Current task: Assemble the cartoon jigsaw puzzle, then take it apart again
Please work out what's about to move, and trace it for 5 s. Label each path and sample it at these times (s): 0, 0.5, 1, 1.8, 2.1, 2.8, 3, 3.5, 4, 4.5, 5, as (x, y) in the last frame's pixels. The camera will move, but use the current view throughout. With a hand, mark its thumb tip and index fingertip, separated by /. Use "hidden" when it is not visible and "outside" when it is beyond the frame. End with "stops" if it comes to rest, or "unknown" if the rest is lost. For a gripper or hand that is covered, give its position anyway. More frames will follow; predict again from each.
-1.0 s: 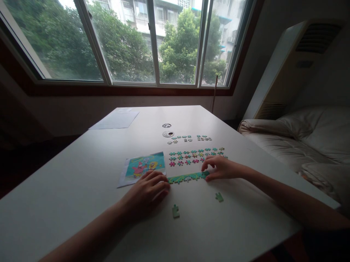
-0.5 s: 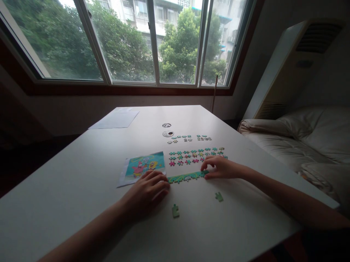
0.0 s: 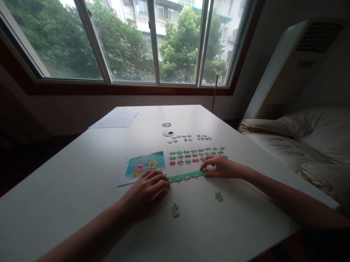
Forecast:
left hand: (166, 190)/(172, 190) (166, 189)/(172, 190) (166, 190)/(172, 190) (166, 189)/(171, 189) (166, 189)/(171, 188) (167, 192)/(175, 186) (167, 193)/(176, 182) stops
right hand: (206, 177)/(202, 172) (208, 175)/(206, 171) (208, 174)/(204, 172) (205, 175)/(204, 173) (207, 171)/(205, 170) (203, 176)/(198, 177) (207, 174)/(201, 171) (208, 175)/(205, 174) (205, 177)/(198, 174) (203, 178)/(192, 174) (210, 173)/(204, 166)

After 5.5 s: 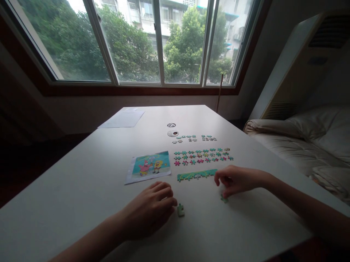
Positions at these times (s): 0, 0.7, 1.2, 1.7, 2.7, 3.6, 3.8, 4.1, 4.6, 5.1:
teal edge puzzle piece: (209, 136) (209, 136) (209, 136) (209, 136) (209, 136) (209, 136) (209, 136) (209, 135) (208, 134) (225, 171)
left hand: (172, 208)/(177, 210) (168, 218)/(186, 215) (168, 220)/(185, 214) (170, 198)/(176, 176) (167, 195)/(167, 180) (170, 201)/(178, 188) (169, 200)/(178, 191) stops
right hand: (226, 200)/(219, 188) (231, 208)/(227, 195) (232, 208)/(226, 196) (219, 173)/(216, 168) (220, 173)/(217, 170) (217, 158)/(217, 159) (214, 142)/(215, 142) (208, 137)/(208, 135) (206, 136)/(207, 135) (227, 173)/(227, 171)

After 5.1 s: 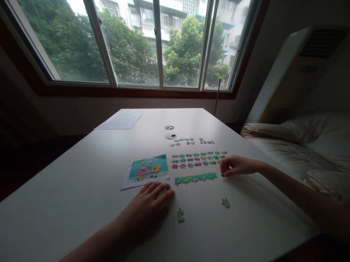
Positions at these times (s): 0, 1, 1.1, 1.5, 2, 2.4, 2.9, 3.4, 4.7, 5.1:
teal edge puzzle piece: (201, 139) (201, 139) (201, 139) (201, 138) (210, 147) (231, 175) stops
teal edge puzzle piece: (191, 139) (191, 139) (191, 139) (191, 139) (191, 139) (191, 139) (191, 139) (191, 139) (225, 181) (226, 183)
right hand: (225, 176)/(224, 175) (204, 139)/(202, 138) (202, 139)/(201, 138) (201, 140)/(201, 139) (210, 149)/(211, 147) (232, 176)/(232, 174) (229, 167)/(228, 166) (200, 142)/(201, 142) (226, 183)/(226, 180) (226, 183)/(227, 182)

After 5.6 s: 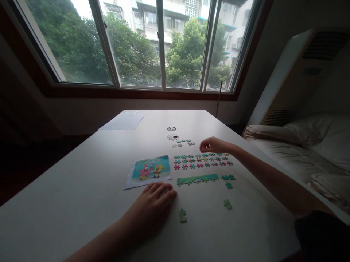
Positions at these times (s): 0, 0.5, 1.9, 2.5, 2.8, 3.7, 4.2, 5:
teal edge puzzle piece: (189, 140) (188, 141) (236, 179) (237, 184) stops
teal edge puzzle piece: (184, 140) (184, 140) (184, 140) (184, 140) (184, 140) (184, 140) (185, 141) (228, 188)
left hand: (168, 204)/(179, 195) (167, 204)/(178, 195) (155, 197)/(147, 184) (153, 195)/(150, 181) (164, 197)/(167, 189) (164, 201)/(170, 194) stops
right hand: (202, 153)/(202, 153) (188, 142)/(188, 140) (238, 182)/(237, 180) (239, 188)/(237, 183) (233, 173)/(233, 172) (184, 144)/(183, 141) (184, 144)/(185, 141) (230, 189)/(230, 187)

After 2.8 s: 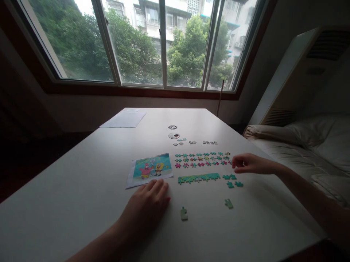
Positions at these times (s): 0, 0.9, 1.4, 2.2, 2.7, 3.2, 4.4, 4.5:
teal edge puzzle piece: (184, 139) (184, 139) (186, 139) (230, 187) (236, 193) stops
teal edge puzzle piece: (180, 140) (180, 140) (180, 140) (180, 140) (180, 140) (180, 140) (224, 168) (239, 181)
right hand: (235, 172)/(234, 171) (185, 142)/(184, 140) (185, 142)/(186, 140) (232, 188)/(231, 186) (235, 189)/(233, 185) (192, 144)/(191, 144) (227, 170)/(228, 167) (242, 183)/(242, 179)

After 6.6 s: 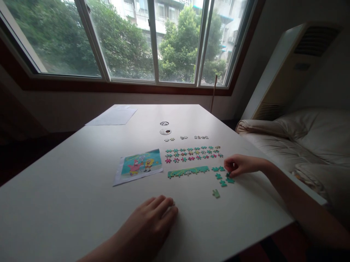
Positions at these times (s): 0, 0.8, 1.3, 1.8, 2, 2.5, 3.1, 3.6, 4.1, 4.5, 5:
teal edge puzzle piece: (221, 169) (221, 169) (221, 169) (221, 169) (221, 169) (221, 169) (221, 169) (223, 168) (221, 168) (185, 191) (176, 191)
teal edge puzzle piece: (227, 175) (214, 186) (214, 187) (214, 187) (213, 186) (213, 186) (213, 186) (213, 186) (213, 186) (213, 186) hidden
left hand: (169, 217)/(178, 218) (225, 234)/(224, 211) (226, 235)/(224, 210) (225, 236)/(224, 211) (225, 235)/(224, 211) (225, 236)/(224, 212) (225, 236)/(225, 213) (219, 236)/(218, 215) (164, 230)/(175, 227) (165, 226)/(174, 225) (165, 227)/(174, 226)
right hand: (231, 179)/(232, 174) (213, 183)/(211, 184) (212, 182)/(211, 185) (211, 185)/(212, 186) (212, 181)/(212, 180) (225, 163)/(225, 163) (222, 169)/(220, 167) (225, 173)/(224, 169) (222, 171)/(222, 170) (188, 193)/(188, 189) (178, 193)/(178, 191)

